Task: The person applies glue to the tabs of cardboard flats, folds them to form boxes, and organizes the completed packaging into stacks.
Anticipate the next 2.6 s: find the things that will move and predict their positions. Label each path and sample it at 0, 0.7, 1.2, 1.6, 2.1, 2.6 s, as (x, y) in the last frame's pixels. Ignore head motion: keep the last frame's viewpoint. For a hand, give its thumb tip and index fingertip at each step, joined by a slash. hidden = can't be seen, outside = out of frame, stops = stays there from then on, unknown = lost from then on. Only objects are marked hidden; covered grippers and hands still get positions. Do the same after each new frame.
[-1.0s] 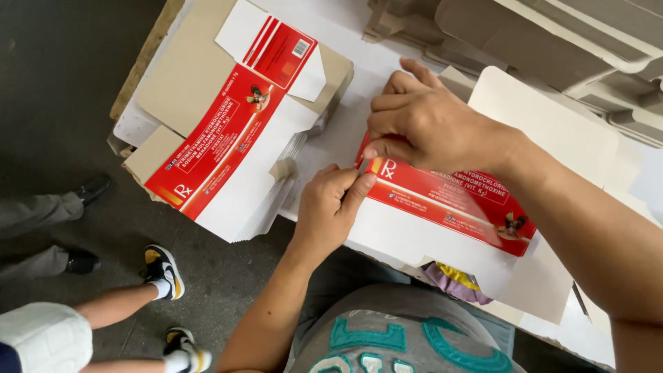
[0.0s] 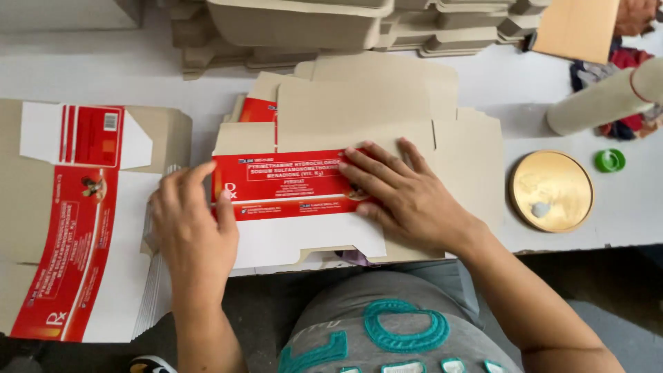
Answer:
left hand: (228, 192)/(210, 177) (254, 173)/(251, 150) (255, 171)/(244, 139) (264, 185)/(240, 145) (210, 159)/(235, 165) (220, 166)/(239, 167)
right hand: (362, 208)/(350, 160) (368, 211)/(383, 145) (367, 210)/(377, 141) (368, 211)/(374, 141) (372, 213)/(380, 148) (368, 215)/(377, 147)

